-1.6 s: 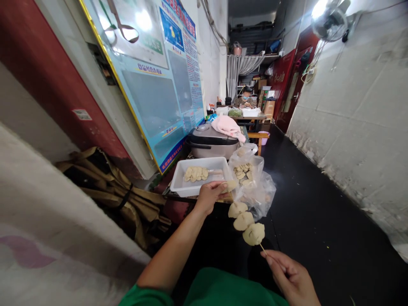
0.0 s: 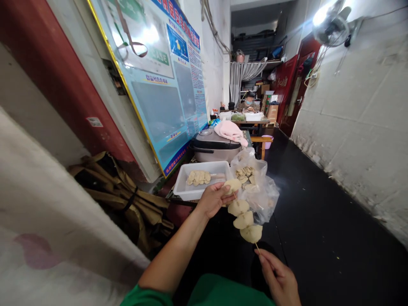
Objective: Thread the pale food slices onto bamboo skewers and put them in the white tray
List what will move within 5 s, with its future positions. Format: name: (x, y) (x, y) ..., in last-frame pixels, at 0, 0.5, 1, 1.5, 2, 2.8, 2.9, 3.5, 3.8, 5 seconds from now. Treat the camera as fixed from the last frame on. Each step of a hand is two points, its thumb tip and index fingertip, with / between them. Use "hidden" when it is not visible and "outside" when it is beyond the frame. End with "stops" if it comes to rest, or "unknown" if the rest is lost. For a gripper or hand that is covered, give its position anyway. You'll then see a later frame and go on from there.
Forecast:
bamboo skewer loaded with pale slices: (244, 220) (246, 220) (247, 218) (247, 218) (250, 217) (249, 218) (249, 218) (250, 215) (248, 217) (247, 220)
pale food slice: (233, 184) (235, 186) (237, 185) (239, 186) (243, 188) (242, 192) (242, 193) (242, 190) (239, 193) (237, 198)
left hand: (233, 186)/(233, 185) (232, 184)/(235, 185) (235, 185)/(237, 184) (238, 187)/(239, 186) (238, 185)/(242, 185) (242, 189)/(244, 192) (242, 190)/(244, 192) (244, 205)/(247, 202) (236, 198)/(241, 197) (239, 194)/(241, 197)
right hand: (260, 259)/(254, 251) (264, 261)/(257, 251) (266, 257)/(259, 248) (267, 259)/(260, 250) (269, 260)/(262, 250) (267, 260)/(261, 250) (268, 261)/(261, 250) (267, 256)/(261, 246) (265, 258)/(259, 249) (264, 258)/(258, 250)

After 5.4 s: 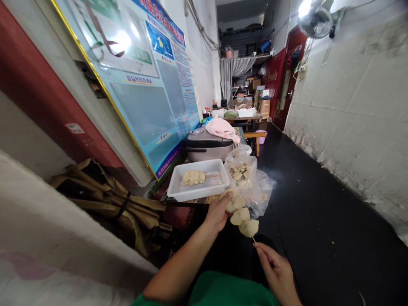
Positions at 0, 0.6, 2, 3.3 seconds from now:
bamboo skewer loaded with pale slices: (240, 216) (241, 214) (236, 214) (195, 175)
pale food slice: (229, 196) (231, 193) (225, 194) (184, 178)
left hand: (233, 193)/(234, 193) (229, 191)/(232, 192) (218, 190)/(225, 192) (185, 236)/(190, 236)
right hand: (258, 250)/(252, 244) (260, 248)/(254, 241) (254, 248)/(249, 244) (206, 174)/(207, 171)

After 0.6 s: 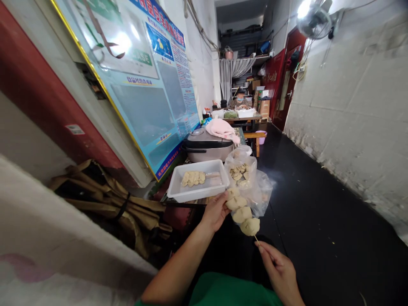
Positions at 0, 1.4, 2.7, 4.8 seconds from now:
bamboo skewer loaded with pale slices: (242, 214) (236, 214) (195, 175) (199, 176)
pale food slice: (231, 194) (225, 195) (184, 178) hidden
left hand: (229, 191)/(232, 193) (219, 191)/(225, 193) (185, 237)/(191, 237) (192, 180)/(200, 177)
right hand: (260, 248)/(255, 242) (255, 248)/(250, 244) (206, 174)/(207, 172) (210, 177)/(210, 174)

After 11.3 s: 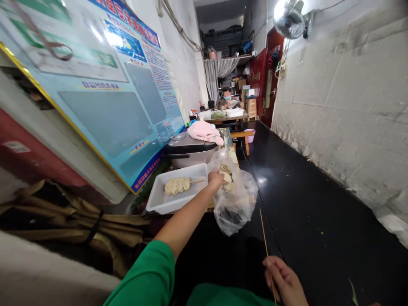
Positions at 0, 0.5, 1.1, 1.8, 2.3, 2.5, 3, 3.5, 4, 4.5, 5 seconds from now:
thin bamboo skewer: (266, 251) (227, 249) (216, 246) (219, 244) (221, 246) (222, 248) (222, 249) (224, 245) stops
pale food slice: hidden (206, 205) (200, 210) (203, 210) (203, 211) (203, 211) (206, 212) (209, 210) (212, 209) stops
right hand: (266, 259)/(263, 267) (231, 268)/(228, 260) (222, 267)/(218, 260) (225, 264)/(221, 257) (228, 269)/(224, 260) (229, 270)/(225, 261) (228, 271)/(222, 261) (231, 265)/(225, 253) (231, 263)/(225, 251) stops

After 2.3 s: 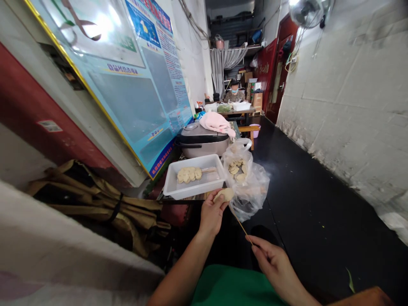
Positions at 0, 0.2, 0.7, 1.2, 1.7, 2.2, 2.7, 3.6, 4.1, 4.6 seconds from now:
thin bamboo skewer: (242, 228) (243, 229) (244, 230) (244, 227) (244, 226) (245, 225) (246, 225) (250, 223) (254, 223) (258, 221)
pale food slice: (224, 196) (224, 196) (227, 196) (230, 196) (232, 195) (235, 195) (236, 195) (248, 210) (249, 207) (256, 207)
left hand: (225, 194)/(222, 190) (225, 194)/(222, 190) (226, 195)/(224, 191) (228, 195)/(225, 191) (229, 194)/(226, 192) (231, 194)/(229, 192) (231, 194)/(229, 193) (244, 208)/(242, 208) (243, 202)/(243, 201) (253, 200)/(253, 202)
right hand: (252, 246)/(244, 240) (253, 247)/(245, 241) (252, 247)/(243, 240) (253, 244)/(245, 235) (252, 242)/(243, 233) (253, 241)/(243, 233) (252, 240)/(242, 234) (249, 224)/(244, 227) (255, 228)/(249, 229) (262, 227)/(253, 228)

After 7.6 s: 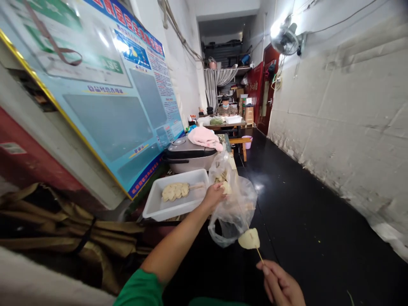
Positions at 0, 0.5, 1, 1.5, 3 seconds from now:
thin bamboo skewer: (255, 246) (230, 253) stops
pale food slice: (249, 240) (226, 250) stops
pale food slice: (225, 187) (203, 202) (204, 207) (206, 207) (212, 207)
left hand: (227, 188)/(227, 186) (201, 199)/(202, 197) (204, 203)/(204, 202) (207, 202)/(207, 199) (211, 208)/(213, 203)
right hand: (263, 268)/(255, 269) (239, 278)/(235, 284) stops

